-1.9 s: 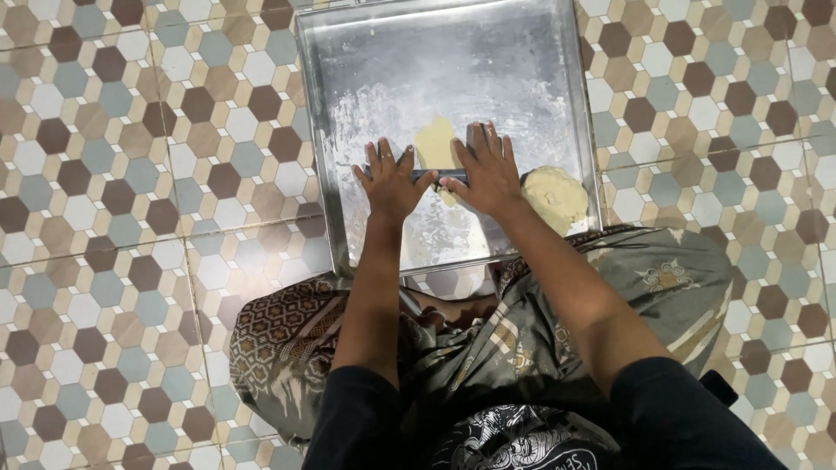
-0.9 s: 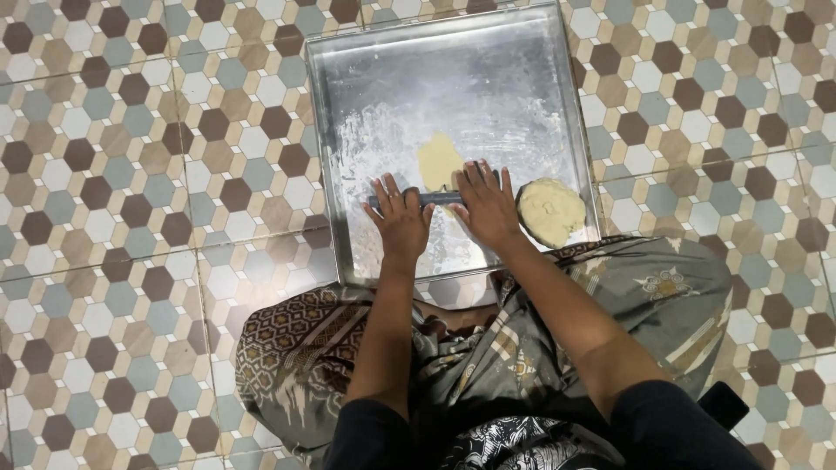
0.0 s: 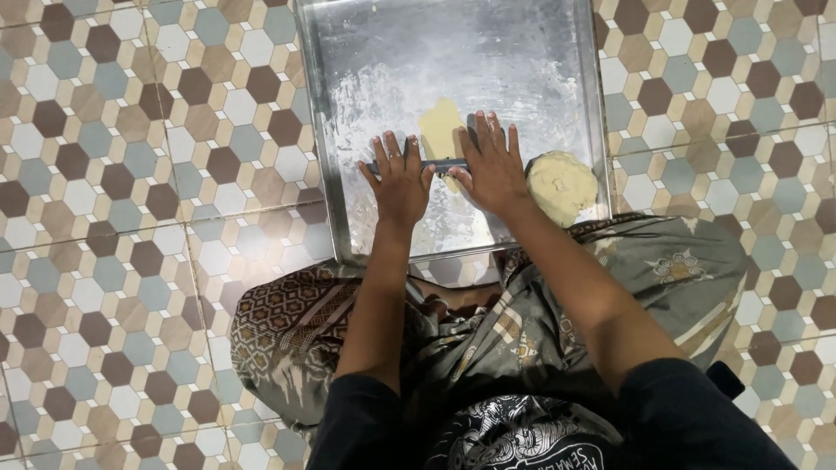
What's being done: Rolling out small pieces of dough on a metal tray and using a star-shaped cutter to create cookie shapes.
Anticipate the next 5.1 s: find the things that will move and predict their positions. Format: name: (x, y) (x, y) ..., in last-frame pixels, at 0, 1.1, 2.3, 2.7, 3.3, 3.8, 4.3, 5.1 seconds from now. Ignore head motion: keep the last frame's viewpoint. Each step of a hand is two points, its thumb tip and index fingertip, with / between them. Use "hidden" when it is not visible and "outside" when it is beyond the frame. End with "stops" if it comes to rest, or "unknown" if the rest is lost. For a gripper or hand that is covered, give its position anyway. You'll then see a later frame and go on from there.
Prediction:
gray rolling pin: (435, 166) (432, 163) (435, 165) (435, 213) (421, 225) (503, 139) (511, 125) (512, 122)
left hand: (433, 166)/(412, 139) (433, 159)/(417, 141) (429, 174)/(418, 162) (427, 154)/(415, 152) (414, 224)/(418, 215) (415, 174)/(399, 149) (436, 173)/(443, 150) (440, 171)/(449, 156)
right hand: (449, 169)/(461, 131) (449, 168)/(456, 130) (459, 172)/(459, 139) (463, 183)/(473, 157) (457, 235)/(458, 221) (506, 188)/(520, 195) (503, 170)/(510, 183) (504, 167)/(512, 181)

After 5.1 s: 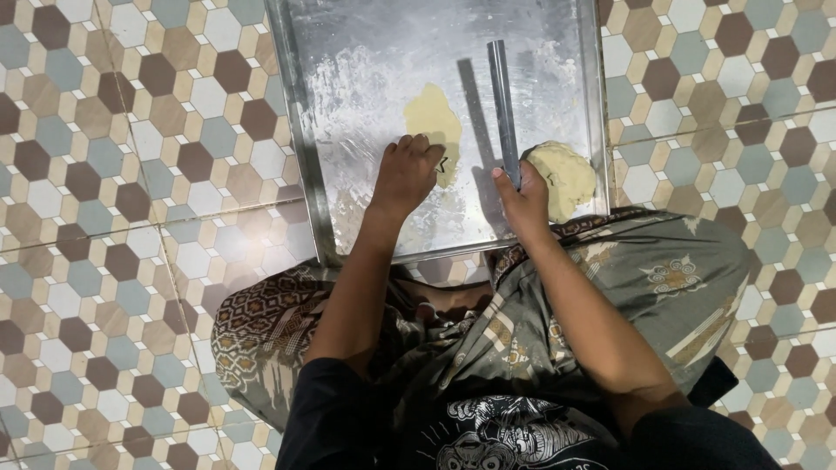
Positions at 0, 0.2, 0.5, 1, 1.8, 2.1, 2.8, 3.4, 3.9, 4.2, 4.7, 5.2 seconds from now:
gray rolling pin: (506, 117) (505, 117) (505, 117) (502, 120) (414, 195) (398, 226) (396, 235) (393, 237) (403, 237) stops
star-shaped metal cookie cutter: (438, 163) (436, 164) (437, 165) (437, 165) (339, 154) (384, 198) (430, 149) (445, 147) (442, 145) stops
left hand: (429, 169)/(439, 152) (430, 166)/(441, 158) (429, 165)/(440, 159) (430, 166)/(441, 159) (348, 164)/(343, 153) (386, 212)/(387, 188) (425, 164)/(432, 140) (440, 160)/(444, 129) (408, 240)/(406, 207) (410, 234)/(416, 218) stops
right hand: (497, 167)/(506, 182) (497, 167)/(506, 181) (497, 167)/(505, 182) (496, 168)/(504, 183) (451, 229)/(456, 218) (435, 244)/(435, 230) (434, 248)/(436, 231) (433, 249)/(432, 230) (466, 188)/(467, 172) (481, 145)/(463, 126) (458, 160)/(450, 127) (452, 153)/(450, 132)

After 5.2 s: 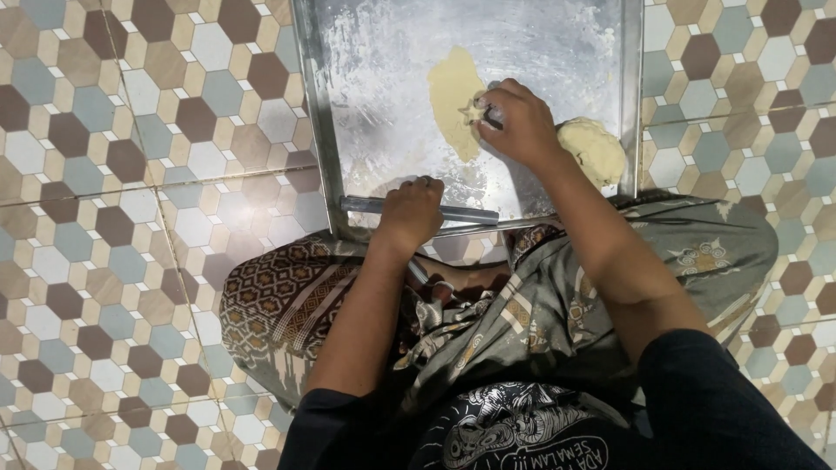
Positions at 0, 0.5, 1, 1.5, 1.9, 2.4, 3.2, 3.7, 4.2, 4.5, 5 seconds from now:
gray rolling pin: (421, 210) (421, 211) (421, 212) (422, 212) (422, 212) (420, 213) (422, 210) (435, 202) (470, 126) (467, 114) (468, 116)
left hand: (427, 209)/(431, 195) (427, 209)/(430, 194) (427, 210)/(431, 197) (430, 209)/(432, 197) (428, 211)/(431, 199) (429, 208)/(430, 198) (393, 207)/(400, 196) (402, 198)/(401, 188) (414, 102)/(416, 103) (412, 82)/(408, 85) (418, 109)/(422, 95)
right hand: (482, 127)/(482, 104) (480, 127)/(482, 104) (477, 129)/(480, 106) (477, 131)/(481, 107) (496, 105)/(488, 93) (477, 115)/(484, 108) (479, 178)/(482, 171) (477, 220)/(474, 198) (512, 149)/(519, 133) (512, 139)/(514, 111) (509, 137)/(513, 107)

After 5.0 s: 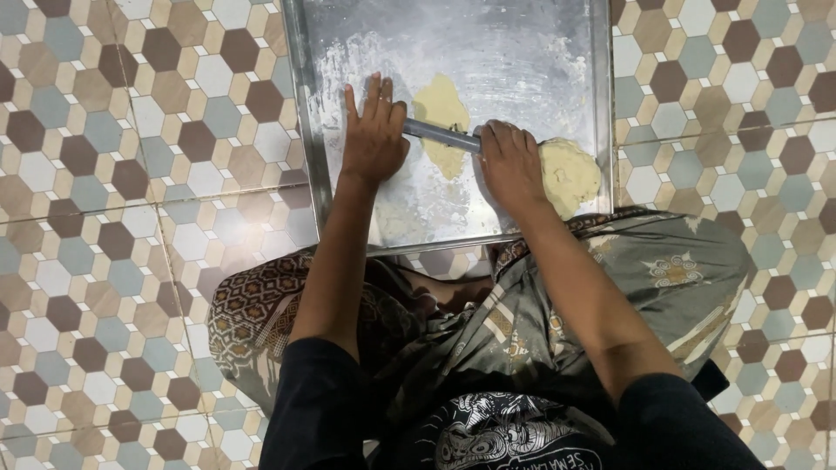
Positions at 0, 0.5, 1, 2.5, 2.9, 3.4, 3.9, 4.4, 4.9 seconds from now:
gray rolling pin: (441, 134) (443, 131) (444, 129) (450, 136) (448, 127) (452, 116) (449, 125) stops
left hand: (394, 128)/(398, 115) (440, 124)/(418, 88) (444, 120)/(418, 83) (434, 132)/(416, 121) (437, 121)/(415, 113) (442, 102)/(415, 103) (437, 117)/(409, 115) (421, 129)/(397, 116) (419, 133)/(397, 119)
right hand: (481, 154)/(484, 126) (474, 150)/(486, 112) (475, 149)/(482, 129) (471, 149)/(485, 144) (466, 137)/(489, 135) (487, 105)/(495, 125) (475, 122)/(489, 119) (466, 133)/(487, 128) (467, 127)/(490, 120)

